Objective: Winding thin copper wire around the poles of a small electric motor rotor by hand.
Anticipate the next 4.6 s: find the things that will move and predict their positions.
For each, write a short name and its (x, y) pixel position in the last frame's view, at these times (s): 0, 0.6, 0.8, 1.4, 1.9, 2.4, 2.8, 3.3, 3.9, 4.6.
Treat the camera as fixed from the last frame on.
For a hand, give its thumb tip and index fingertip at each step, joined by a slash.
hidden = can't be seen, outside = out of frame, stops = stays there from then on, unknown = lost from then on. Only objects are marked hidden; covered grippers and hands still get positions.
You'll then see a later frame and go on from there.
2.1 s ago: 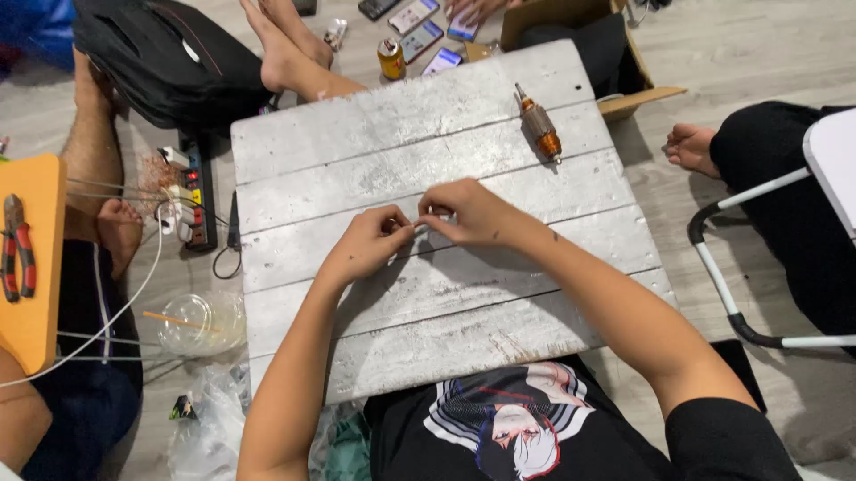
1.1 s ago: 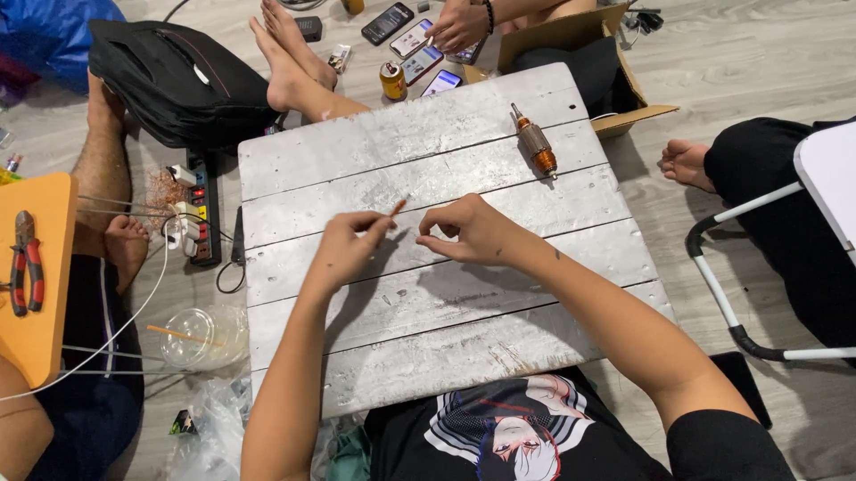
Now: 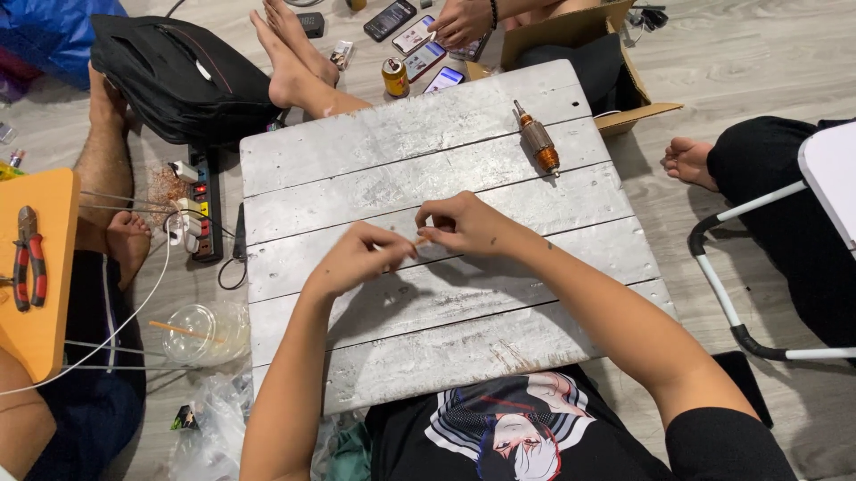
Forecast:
thin rod wound with copper wire: (419, 243) (408, 218) (435, 264) (430, 237) (410, 210) (432, 251) (432, 245) (413, 214) (431, 254) (429, 258)
left hand: (408, 251)/(414, 253) (397, 231)/(407, 235) (416, 271)/(426, 274) (422, 250)/(425, 254) (398, 228)/(407, 236) (422, 260)/(431, 267) (421, 260)/(425, 262) (405, 230)/(407, 241) (419, 263)/(425, 273) (416, 267)/(422, 276)

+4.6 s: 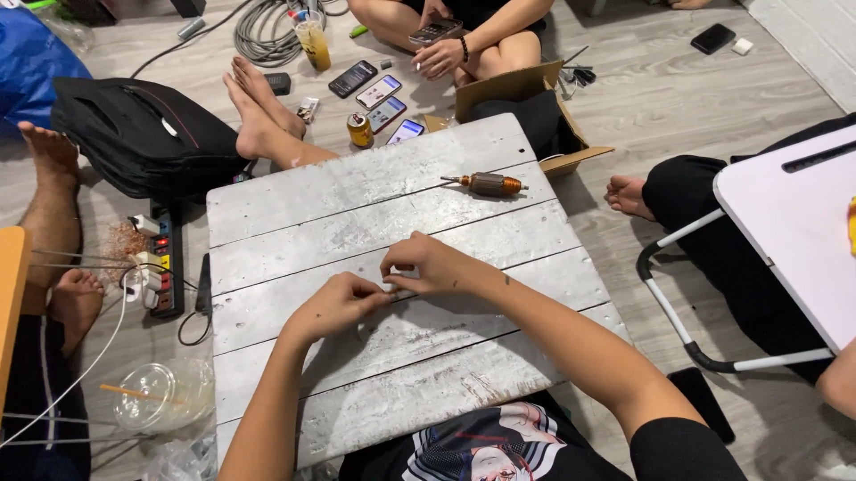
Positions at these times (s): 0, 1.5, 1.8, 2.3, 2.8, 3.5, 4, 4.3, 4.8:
thin rod wound with copper wire: (396, 293) (393, 283) (374, 253) (383, 280) (394, 287) (378, 270) (374, 267) (375, 248) (407, 292)
left hand: (383, 302)/(389, 311) (377, 295)/(387, 300) (362, 271)/(370, 275) (373, 289)/(382, 295) (376, 298)/(381, 311) (366, 283)/(362, 303) (366, 281)/(372, 294) (368, 261)/(372, 271) (391, 299)/(393, 311)
right hand: (387, 280)/(389, 277) (383, 263)/(383, 261) (388, 282)/(385, 279) (379, 272)/(383, 270) (381, 268)/(378, 264) (386, 275)/(379, 272) (379, 282)/(379, 283) (395, 274)/(391, 272) (394, 268)/(394, 270)

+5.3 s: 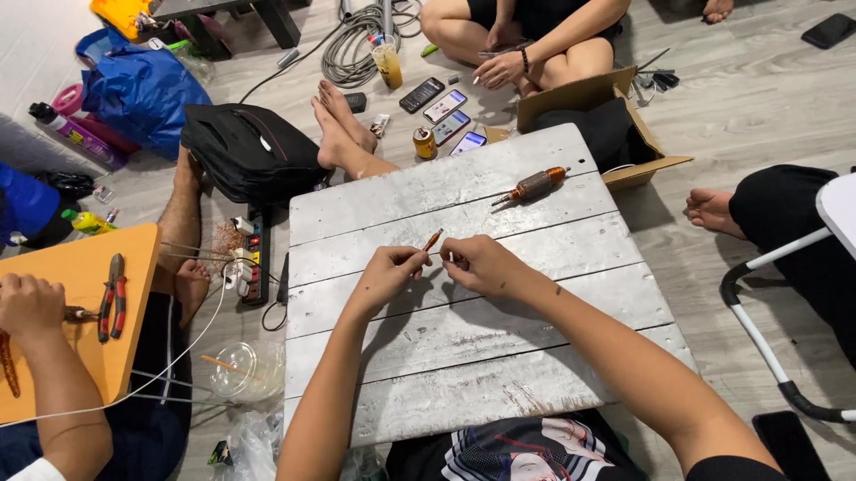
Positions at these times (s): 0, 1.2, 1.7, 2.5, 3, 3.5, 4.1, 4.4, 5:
thin rod wound with copper wire: (431, 242) (459, 288) (431, 256) (427, 248) (450, 287) (449, 294) (435, 263) (443, 281) (450, 293)
left hand: (426, 254)/(430, 271) (445, 293)/(446, 307) (420, 266)/(425, 274) (415, 263)/(422, 275) (437, 295)/(438, 305) (436, 299)/(440, 309) (423, 273)/(430, 281) (432, 293)/(440, 295) (435, 303)/(443, 305)

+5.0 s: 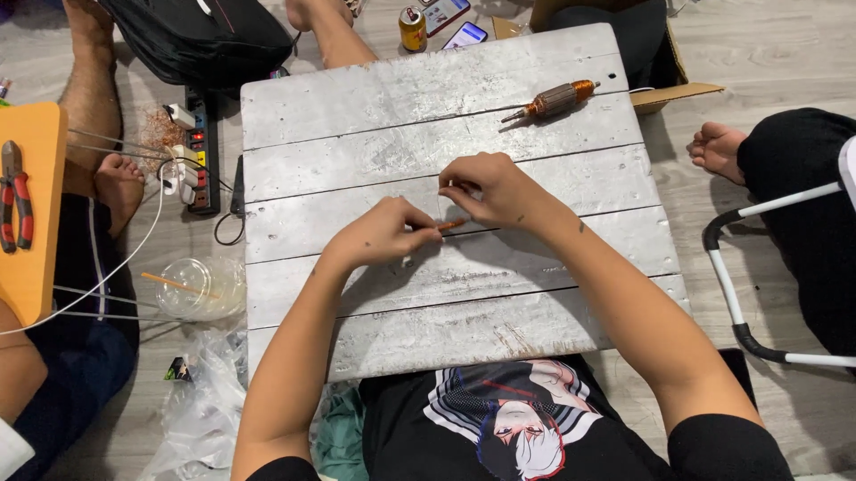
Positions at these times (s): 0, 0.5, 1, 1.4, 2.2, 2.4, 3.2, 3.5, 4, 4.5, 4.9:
thin rod wound with copper wire: (448, 226) (419, 170) (431, 198) (444, 221) (456, 229) (433, 181) (439, 203) (427, 193) (431, 208) (413, 156) (439, 223)
left hand: (432, 236)/(439, 239) (405, 189)/(414, 197) (416, 213)/(424, 217) (426, 226)/(436, 232) (435, 240)/(447, 242) (419, 195)/(428, 202) (427, 213)/(433, 224) (417, 202)/(421, 216) (413, 214)/(424, 221) (401, 175)/(412, 184) (426, 229)/(428, 237)
right hand: (447, 188)/(442, 187) (451, 202)/(446, 202) (448, 190)/(446, 190) (445, 196)/(446, 197) (458, 189)/(458, 191) (455, 208)/(455, 208) (448, 199)/(448, 200) (448, 214)/(446, 215) (436, 195)/(441, 196) (436, 200)/(440, 201) (443, 204)/(445, 199)

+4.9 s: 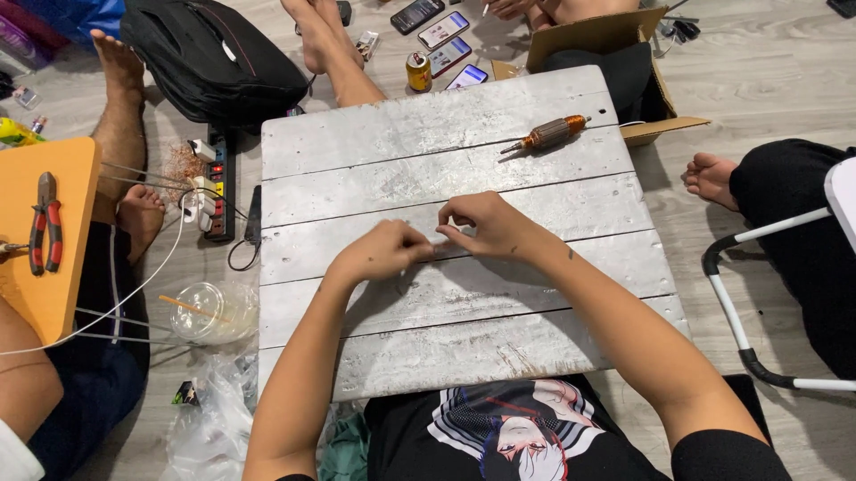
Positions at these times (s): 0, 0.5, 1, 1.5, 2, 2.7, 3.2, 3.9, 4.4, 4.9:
thin rod wound with copper wire: (440, 247) (445, 259) (436, 250) (428, 239) (416, 200) (417, 202) (425, 201) (423, 193) (438, 221) (442, 224)
left hand: (428, 253)/(430, 260) (425, 265)/(436, 268) (423, 255)/(425, 267) (411, 248)/(420, 260) (401, 217)/(409, 226) (401, 219)/(415, 222) (413, 218)/(420, 221) (412, 212)/(420, 218) (424, 234)/(434, 239) (427, 237)/(436, 242)
right hand: (444, 228)/(445, 224) (440, 230)/(442, 228) (435, 225)/(435, 225) (428, 229)/(428, 227) (434, 234)/(432, 234) (438, 231)/(431, 226) (445, 233)/(443, 232) (445, 221)/(442, 220) (443, 216)/(443, 215) (446, 209)/(444, 209)

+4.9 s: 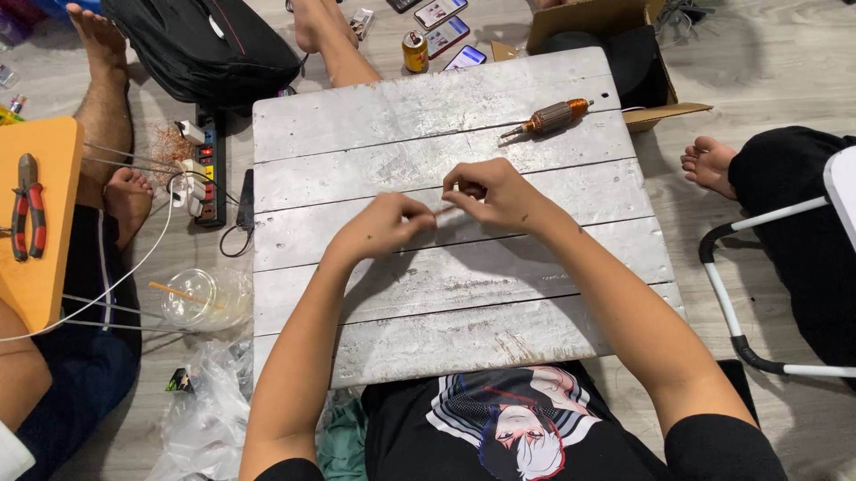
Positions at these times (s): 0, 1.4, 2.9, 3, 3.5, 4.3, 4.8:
thin rod wound with copper wire: (443, 210) (429, 168) (426, 171) (444, 201) (422, 163) (462, 235) (441, 208)
left hand: (427, 223)/(436, 228) (417, 181)/(423, 196) (414, 185)/(422, 194) (429, 209)/(439, 218) (409, 179)/(420, 191) (443, 239)/(451, 256) (429, 217)/(432, 227)

